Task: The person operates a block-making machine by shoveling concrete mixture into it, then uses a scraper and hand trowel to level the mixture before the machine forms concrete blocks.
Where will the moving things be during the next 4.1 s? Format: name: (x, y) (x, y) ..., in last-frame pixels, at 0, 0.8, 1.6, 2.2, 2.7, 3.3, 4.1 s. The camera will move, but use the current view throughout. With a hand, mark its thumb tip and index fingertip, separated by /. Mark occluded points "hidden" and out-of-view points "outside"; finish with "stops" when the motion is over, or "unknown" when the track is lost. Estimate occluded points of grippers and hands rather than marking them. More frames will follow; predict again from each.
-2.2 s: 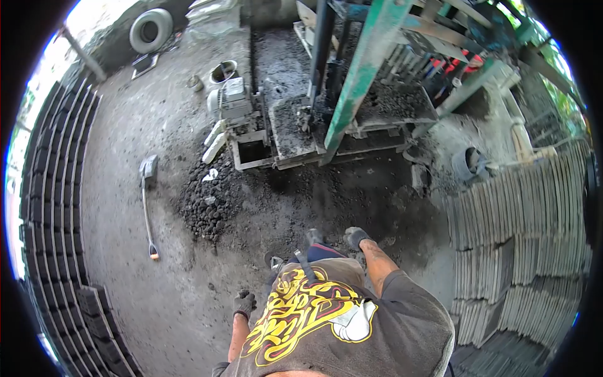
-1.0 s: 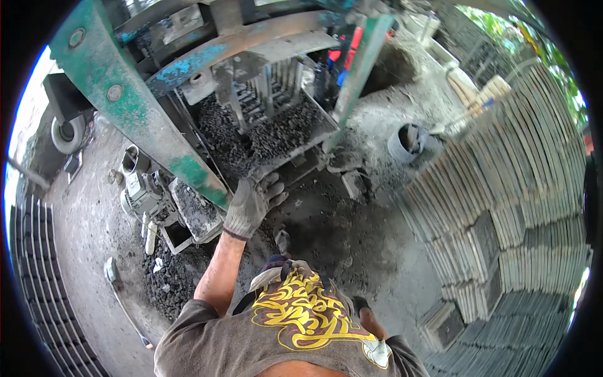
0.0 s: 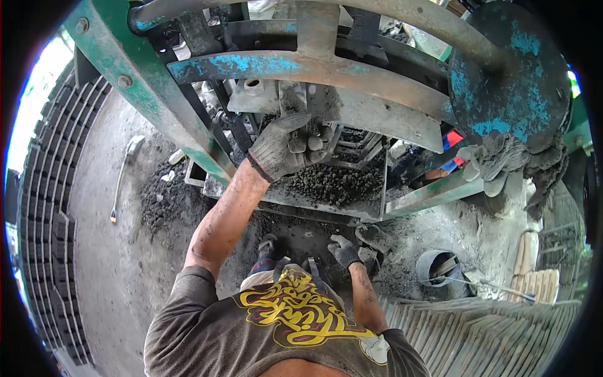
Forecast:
metal scraper and hand trowel: (295, 115) (271, 194) (184, 261) (154, 269) (157, 310) (104, 278) (81, 265)
left hand: (302, 112)/(326, 120) (259, 233)/(262, 227) (143, 293)/(158, 283) (128, 289)/(132, 279) (144, 307)/(147, 308) (93, 279)/(95, 279) (68, 259)/(69, 260)
right hand: (332, 247)/(334, 238) (286, 245)/(282, 238) (163, 264)/(169, 265) (123, 264)/(123, 262) (122, 239)/(123, 236) (116, 219)/(119, 217) (66, 210)/(68, 209)

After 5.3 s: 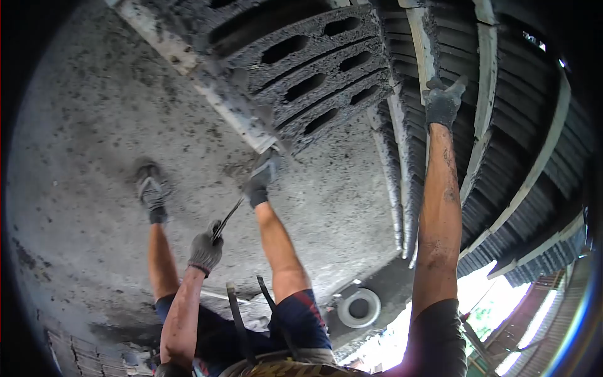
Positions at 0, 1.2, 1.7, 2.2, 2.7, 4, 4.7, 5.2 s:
metal scraper and hand trowel: (227, 219) (240, 215) (238, 211) (238, 209) (202, 212) (259, 303) (323, 298) (399, 267)
left hand: (217, 238)/(217, 223) (230, 231)/(231, 217) (229, 226)/(229, 213) (229, 225)/(228, 210) (204, 237)/(203, 232) (235, 320)/(235, 310) (314, 314)/(312, 301) (392, 278)/(392, 271)
right hand: (430, 82)/(452, 75) (450, 69)/(466, 69) (433, 62)/(438, 63) (454, 72)/(459, 71) (427, 88)/(434, 79) (279, 333)/(281, 324) (292, 324)/(291, 316) (385, 300)/(385, 294)

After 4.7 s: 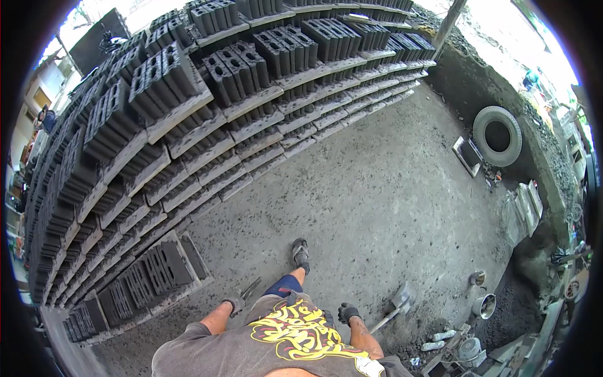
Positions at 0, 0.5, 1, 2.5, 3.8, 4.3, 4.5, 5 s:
metal scraper and hand trowel: (249, 289) (265, 198) (301, 186) (348, 130) (355, 151) (359, 147) (358, 148) (365, 150)
left hand: (242, 304)/(241, 299) (262, 214)/(260, 212) (302, 194)/(298, 198) (363, 129)/(363, 130) (367, 147)/(366, 150) (372, 143)/(370, 145) (371, 144)/(369, 147) (378, 145)/(374, 148)
right hand: (339, 308)/(340, 303) (355, 178)/(355, 174) (377, 151)/(374, 150) (306, 22)/(304, 20) (311, 22)/(308, 19) (306, 24)/(303, 22) (305, 24)/(302, 23) (287, 27)/(279, 25)

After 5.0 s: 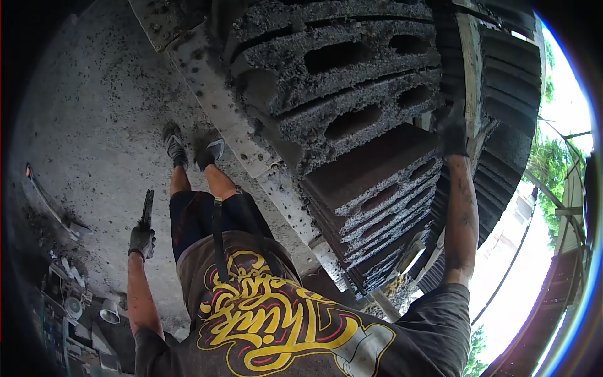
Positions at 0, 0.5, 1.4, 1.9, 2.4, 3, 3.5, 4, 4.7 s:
metal scraper and hand trowel: (147, 209) (140, 215) (136, 208) (126, 202) (121, 224) (146, 275) (113, 270) (175, 240) (183, 241)
left hand: (151, 233)/(149, 225) (145, 237)/(143, 229) (141, 231)/(139, 224) (129, 224)/(129, 214) (130, 242)/(129, 240) (154, 286)/(151, 281) (126, 278)/(123, 272) (175, 251)/(175, 246) (174, 249)/(175, 244)
right hand: (444, 111)/(453, 97) (442, 78)/(455, 65) (441, 74)/(446, 60) (447, 100)/(442, 86) (252, 244)/(246, 215) (252, 270)/(253, 259) (198, 267)/(200, 256) (198, 222)/(195, 211) (205, 200)/(210, 191)

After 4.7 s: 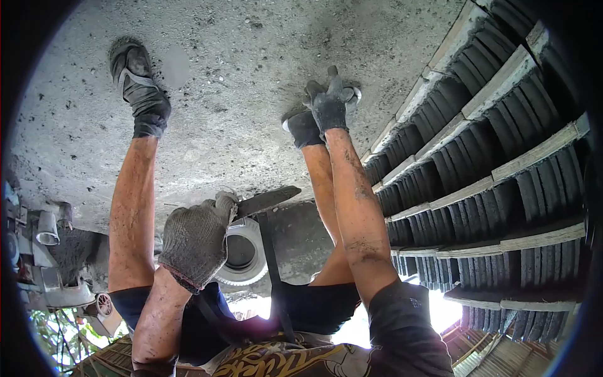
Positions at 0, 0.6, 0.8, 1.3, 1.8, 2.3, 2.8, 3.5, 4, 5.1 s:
metal scraper and hand trowel: (259, 203) (246, 199) (247, 202) (239, 209) (243, 194) (265, 182) (270, 176) (277, 172) (287, 186) (50, 331)
left hand: (220, 224)/(223, 205) (213, 224)/(210, 202) (206, 229)/(209, 207) (195, 233)/(200, 214) (204, 220)/(205, 202) (235, 204)/(228, 190) (232, 203)/(231, 187) (242, 201)/(239, 183) (243, 213)/(248, 193) (74, 342)/(69, 335)
right hand: (315, 85)/(324, 71) (261, 85)/(277, 65) (260, 75)/(276, 54) (246, 62)/(268, 33) (475, 47)/(497, 60) (474, 39)/(479, 38) (469, 36)/(474, 37) (466, 27)/(468, 28) (475, 37)/(461, 33) unknown

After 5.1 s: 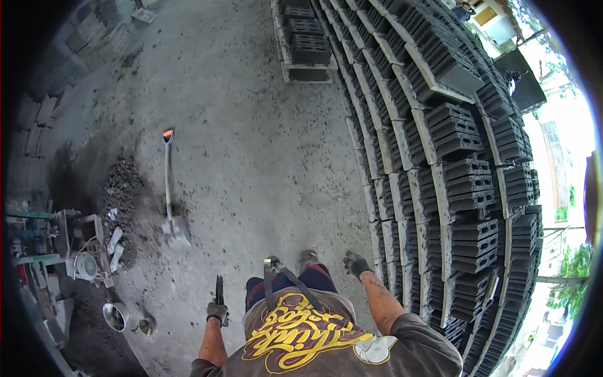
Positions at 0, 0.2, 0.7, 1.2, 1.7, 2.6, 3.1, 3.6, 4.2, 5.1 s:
metal scraper and hand trowel: (220, 290) (219, 270) (202, 225) (173, 161) (148, 95) (174, 35) (178, 15) (172, 19) (174, 1) outside
left hand: (224, 307)/(223, 304) (224, 288)/(223, 286) (209, 238)/(206, 240) (174, 173)/(174, 175) (149, 103)/(149, 105) (173, 38)/(171, 41) (175, 18)/(175, 19) (173, 19)/(172, 21) (173, 2)/(173, 3) outside
right hand: (345, 260)/(346, 253) (337, 256)/(338, 250) (303, 173)/(306, 175) (267, 114)/(268, 116) (244, 81)/(245, 85) (243, 46)/(244, 49) (227, 14)/(229, 17) (228, 3)/(231, 6) outside outside

